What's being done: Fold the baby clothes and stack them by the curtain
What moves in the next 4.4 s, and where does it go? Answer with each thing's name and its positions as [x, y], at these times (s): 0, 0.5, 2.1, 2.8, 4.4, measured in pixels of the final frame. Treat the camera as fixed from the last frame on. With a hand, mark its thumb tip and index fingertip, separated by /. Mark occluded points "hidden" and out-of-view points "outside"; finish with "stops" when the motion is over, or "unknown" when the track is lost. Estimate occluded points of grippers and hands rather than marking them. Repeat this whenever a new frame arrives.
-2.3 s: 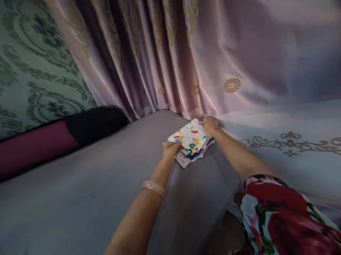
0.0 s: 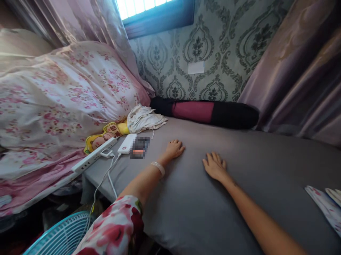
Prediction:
white long-sleeved baby shirt: [145, 115] [145, 115] hidden [215, 133] [223, 162]
left hand: [185, 147]/[182, 145] [148, 128]/[149, 127] unknown
right hand: [205, 159]/[207, 154] [196, 158]/[200, 153] [197, 158]/[199, 152] [216, 145]/[218, 145] [247, 151]/[243, 161]

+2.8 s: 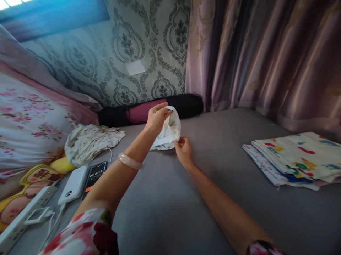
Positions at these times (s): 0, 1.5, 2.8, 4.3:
white long-sleeved baby shirt: [168, 131] [184, 156] [172, 143] [174, 126]
left hand: [168, 110]/[168, 104] [171, 139]/[170, 141] [127, 106]/[133, 108] [151, 97]/[150, 99]
right hand: [175, 141]/[177, 139] [200, 135]/[201, 145] [203, 101]/[203, 103] [197, 89]/[202, 95]

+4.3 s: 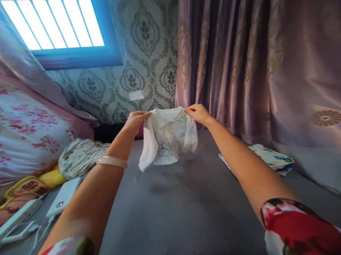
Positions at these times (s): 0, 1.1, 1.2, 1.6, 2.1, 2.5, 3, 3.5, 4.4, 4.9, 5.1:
white long-sleeved baby shirt: [168, 135] [169, 134] [169, 134] [166, 142] [169, 176] [169, 186] [168, 177] [167, 168] [165, 165] stops
left hand: [154, 115]/[153, 117] [153, 113]/[152, 115] [152, 114]/[151, 115] [145, 116]/[145, 118] [155, 150]/[156, 152] [159, 153]/[158, 156] [158, 148]/[158, 150] [158, 144]/[158, 146] [182, 149]/[184, 148] [186, 152]/[185, 147] [186, 151]/[184, 147]
right hand: [182, 113]/[185, 116] [184, 110]/[184, 113] [184, 111]/[183, 114] [183, 112]/[183, 115] [179, 148]/[179, 149] [177, 151]/[177, 154] [173, 147]/[174, 148] [172, 143]/[172, 144] [196, 161]/[196, 154] [210, 152]/[209, 153] [200, 150]/[197, 151]

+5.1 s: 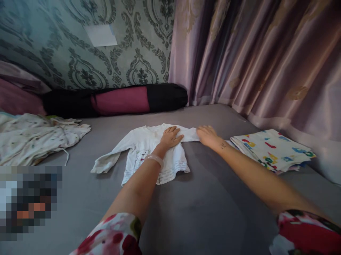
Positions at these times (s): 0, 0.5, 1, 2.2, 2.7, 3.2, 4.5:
left hand: [182, 135]/[180, 129] [182, 135]/[179, 128] [186, 136]/[180, 128] [132, 188]/[130, 171] [118, 184]/[119, 173] [101, 163]/[96, 168] [90, 143]/[86, 140]
right hand: [201, 135]/[196, 135] [205, 132]/[207, 133] [202, 132]/[202, 128] [158, 130]/[162, 125] [158, 130]/[163, 124] [140, 132]/[138, 130] [130, 135]/[134, 129]

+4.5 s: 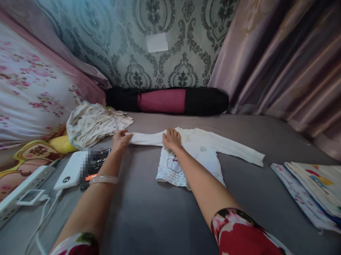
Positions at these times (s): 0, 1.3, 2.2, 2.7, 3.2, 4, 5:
left hand: [133, 134]/[130, 131] [180, 138]/[178, 132] [163, 183]/[157, 166] [159, 177]/[160, 167] [157, 174]/[162, 166] [175, 179]/[180, 170] [242, 193]/[236, 192]
right hand: [164, 134]/[168, 129] [197, 136]/[199, 129] [216, 189]/[219, 172] [231, 181]/[221, 173] [233, 179]/[220, 174] [228, 166]/[220, 164] [217, 150]/[212, 150]

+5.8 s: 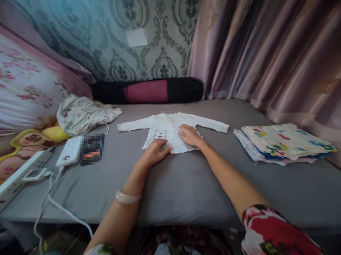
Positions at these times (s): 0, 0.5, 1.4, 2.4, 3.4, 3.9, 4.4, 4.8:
left hand: [171, 148]/[169, 143] [172, 151]/[172, 149] [172, 151]/[172, 153] [165, 142]/[157, 138] [166, 134]/[161, 129] [166, 136]/[162, 131] [167, 136]/[167, 132] [168, 135]/[167, 130]
right hand: [178, 133]/[177, 129] [177, 151]/[176, 146] [174, 143]/[175, 146] [175, 141]/[176, 133] [179, 134]/[180, 128] [181, 135]/[182, 129] [169, 134]/[171, 127] [172, 125]/[173, 125]

